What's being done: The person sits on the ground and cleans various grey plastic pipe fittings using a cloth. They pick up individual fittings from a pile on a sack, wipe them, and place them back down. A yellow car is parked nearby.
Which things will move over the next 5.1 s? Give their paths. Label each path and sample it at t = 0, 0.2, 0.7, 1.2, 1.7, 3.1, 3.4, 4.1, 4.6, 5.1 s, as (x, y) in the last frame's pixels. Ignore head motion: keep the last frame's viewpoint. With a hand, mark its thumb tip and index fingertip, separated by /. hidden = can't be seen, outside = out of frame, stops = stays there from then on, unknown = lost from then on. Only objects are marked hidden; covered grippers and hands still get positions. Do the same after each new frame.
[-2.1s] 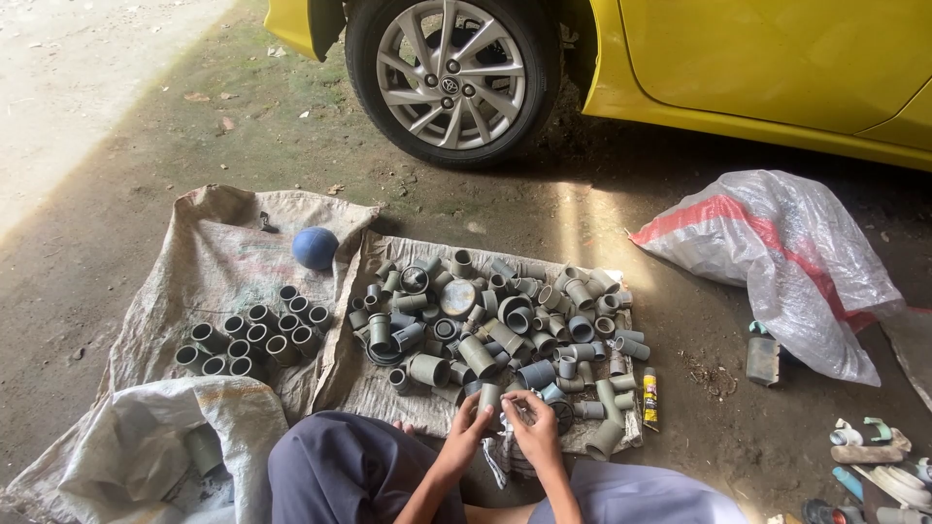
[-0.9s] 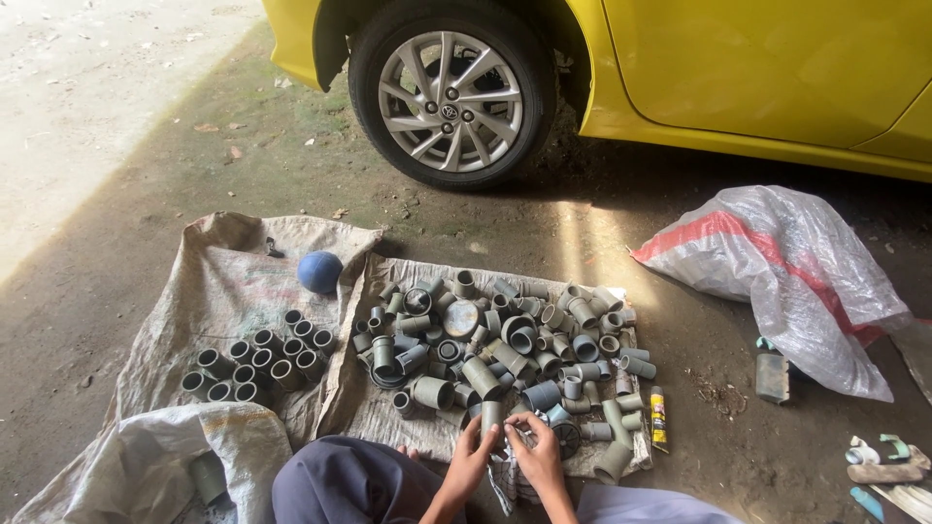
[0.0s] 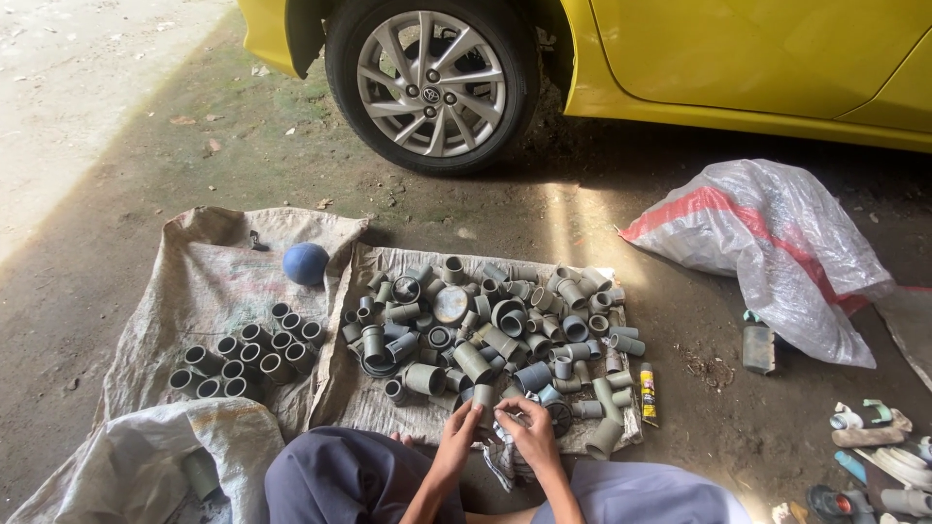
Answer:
left hand: (481, 406)/(493, 399) (493, 414)/(508, 409) (487, 408)/(502, 400) (491, 414)/(494, 397) (490, 416)/(493, 399) (484, 410)/(487, 401) (481, 409)/(483, 402) (489, 412)/(494, 402) (486, 412)/(499, 410) (474, 409)/(469, 403)
right hand: (498, 414)/(496, 411) (512, 403)/(509, 401) (505, 408)/(502, 406) (510, 405)/(508, 404) (517, 403)/(512, 401) (501, 410)/(500, 409) (498, 414)/(498, 413) (498, 413)/(497, 413) (502, 407)/(502, 405) (494, 418)/(494, 415)

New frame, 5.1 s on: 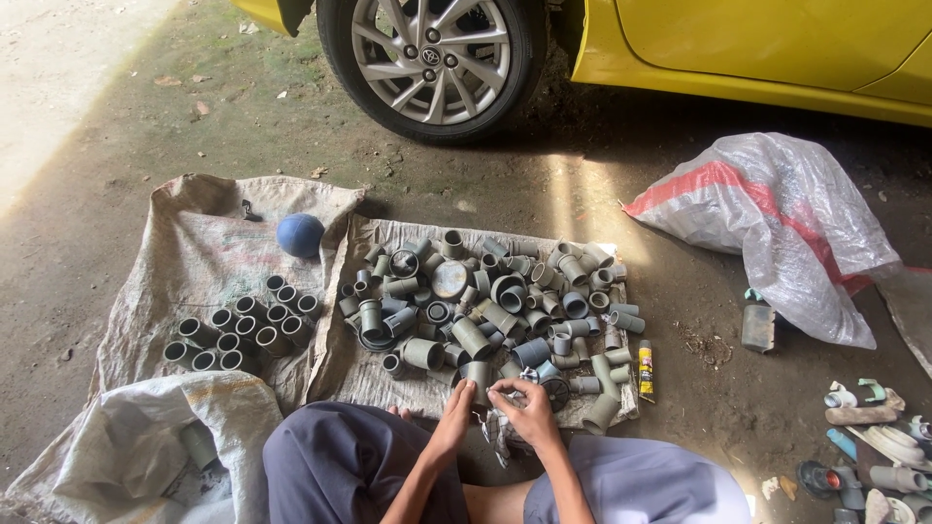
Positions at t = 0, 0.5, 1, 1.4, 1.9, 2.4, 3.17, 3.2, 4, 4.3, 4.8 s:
left hand: (471, 385)/(465, 378) (473, 388)/(470, 380) (470, 387)/(462, 360) (468, 381)/(466, 355) (472, 386)/(461, 364) (484, 390)/(481, 386) (490, 395)/(490, 386) (493, 398)/(491, 385) (480, 387)/(494, 378) (466, 381)/(466, 361) (470, 384)/(476, 372)
right hand: (491, 394)/(490, 391) (494, 388)/(494, 386) (488, 397)/(487, 396) (489, 394)/(488, 392) (491, 394)/(489, 392) (501, 382)/(499, 382) (506, 379)/(504, 376) (506, 378)/(504, 376) (504, 380)/(502, 377) (489, 397)/(487, 390) (496, 384)/(494, 383)

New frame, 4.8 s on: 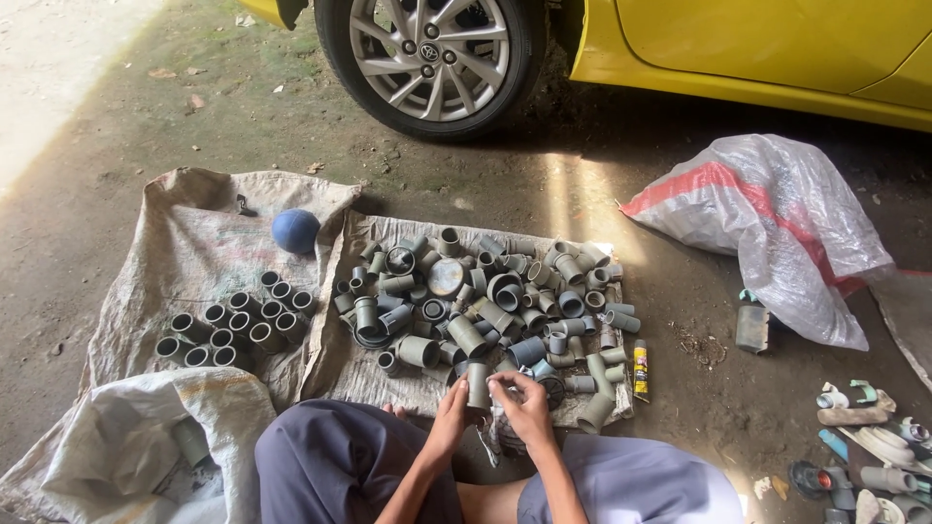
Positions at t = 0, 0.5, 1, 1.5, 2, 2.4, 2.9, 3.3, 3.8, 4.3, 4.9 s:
grey plastic pipe fitting: (478, 386) (482, 393) (473, 389) (477, 397) (456, 383) (482, 367) (494, 377) (499, 375) (505, 370) (494, 371) (469, 365)
white checked cloth: (499, 432) (505, 430) (500, 430) (505, 424) (491, 426) (485, 428) (528, 412) (554, 408) (567, 457) (517, 456) (488, 446)
left hand: (465, 382)/(471, 371) (477, 388)/(489, 383) (470, 382)/(476, 377) (480, 385)/(487, 383) (441, 366)/(469, 372) (481, 388)/(480, 384) (472, 376)/(455, 410) (515, 388)/(483, 361) (512, 389)/(495, 352) (477, 382)/(452, 343) (472, 372)/(490, 374)
right hand: (491, 383)/(489, 382) (495, 380)/(493, 379) (489, 383)/(486, 382) (502, 376)/(503, 375) (486, 395)/(487, 391) (486, 393)/(487, 387) (561, 373)/(563, 368) (585, 368)/(589, 364) (589, 394)/(584, 389) (513, 383)/(517, 377) (485, 399)/(497, 390)

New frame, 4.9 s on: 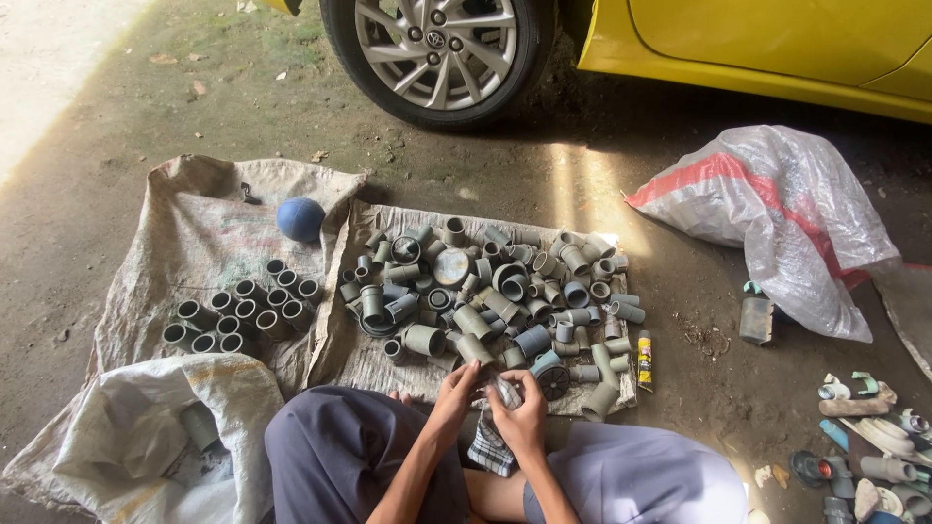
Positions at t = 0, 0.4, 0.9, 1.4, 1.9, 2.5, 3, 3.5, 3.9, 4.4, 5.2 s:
white checked cloth: (494, 435) (488, 436) (484, 425) (478, 424) (475, 427) (486, 443) (486, 440) (489, 436) (492, 423) stops
left hand: (477, 362)/(496, 365) (483, 367)/(491, 369) (483, 368)/(488, 370) (482, 370)/(470, 360) (481, 369)/(485, 366) (492, 379)/(500, 376) (489, 378)/(497, 371) (475, 366)/(492, 364) (480, 370)/(493, 369) (487, 371)/(494, 370) (487, 373)/(490, 362)
right hand: (491, 389)/(502, 380) (495, 381)/(497, 372) (498, 377)/(499, 374) (495, 385)/(496, 374) (488, 386)/(483, 376) (492, 393)/(492, 381) (487, 391)/(485, 379) (498, 387)/(489, 387) (502, 376)/(500, 364) (499, 376)/(497, 371) (499, 380)/(496, 379)

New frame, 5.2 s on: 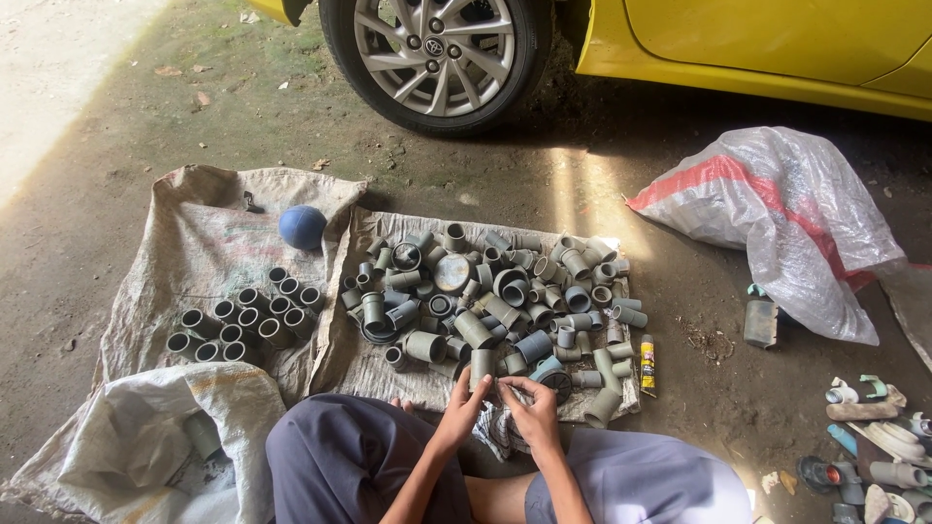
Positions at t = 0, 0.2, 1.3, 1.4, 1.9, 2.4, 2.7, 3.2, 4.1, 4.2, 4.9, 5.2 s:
left hand: (488, 377)/(491, 366) (488, 377)/(493, 371) (486, 379)/(493, 374) (491, 381)/(499, 379) (498, 384)/(502, 371) (498, 387)/(505, 378) (492, 384)/(500, 377) (487, 379)/(494, 369) (476, 371)/(490, 367) (477, 372)/(491, 366) (465, 364)/(472, 356) (464, 365)/(470, 357)
right hand: (500, 384)/(497, 383) (499, 385)/(498, 384) (501, 378)/(499, 377) (505, 372)/(502, 371) (510, 368)/(509, 366) (505, 372)/(505, 372) (501, 376)/(499, 378) (508, 370)/(506, 368) (498, 374)/(497, 374) stops

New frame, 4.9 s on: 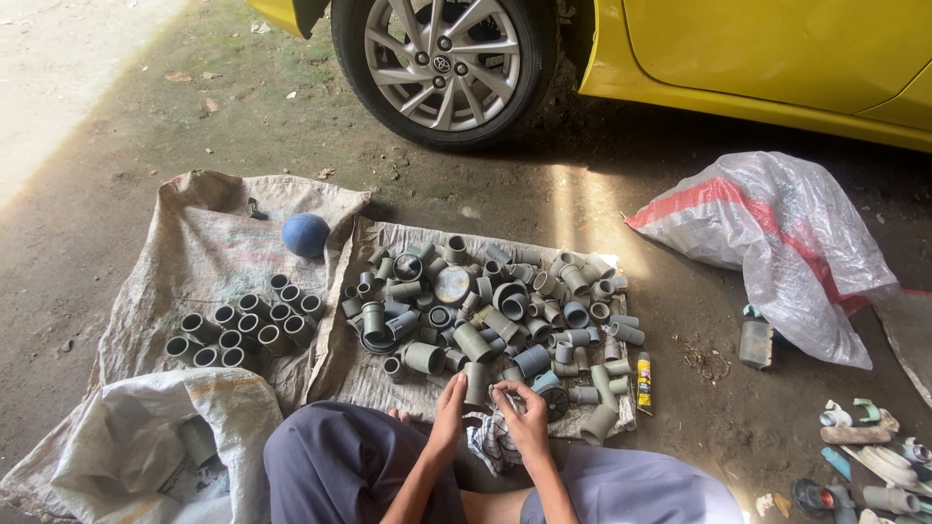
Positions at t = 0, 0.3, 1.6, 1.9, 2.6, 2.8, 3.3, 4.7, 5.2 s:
grey plastic pipe fitting: (475, 384) (475, 385) (496, 399) (482, 385) (484, 383) (489, 385) (480, 380) (474, 386) (476, 388)
left hand: (464, 378)/(471, 371) (463, 379)/(469, 372) (501, 407)/(496, 397) (480, 390)/(481, 387) (479, 387)/(485, 390) (488, 391)/(498, 393) (476, 385)/(489, 382) (476, 385)/(463, 363) (475, 392)/(459, 364)
right hand: (494, 391)/(492, 391) (492, 393)/(492, 392) (512, 384)/(510, 382) (495, 394)/(495, 393) (502, 391)/(501, 389) (493, 397)/(492, 393) stops

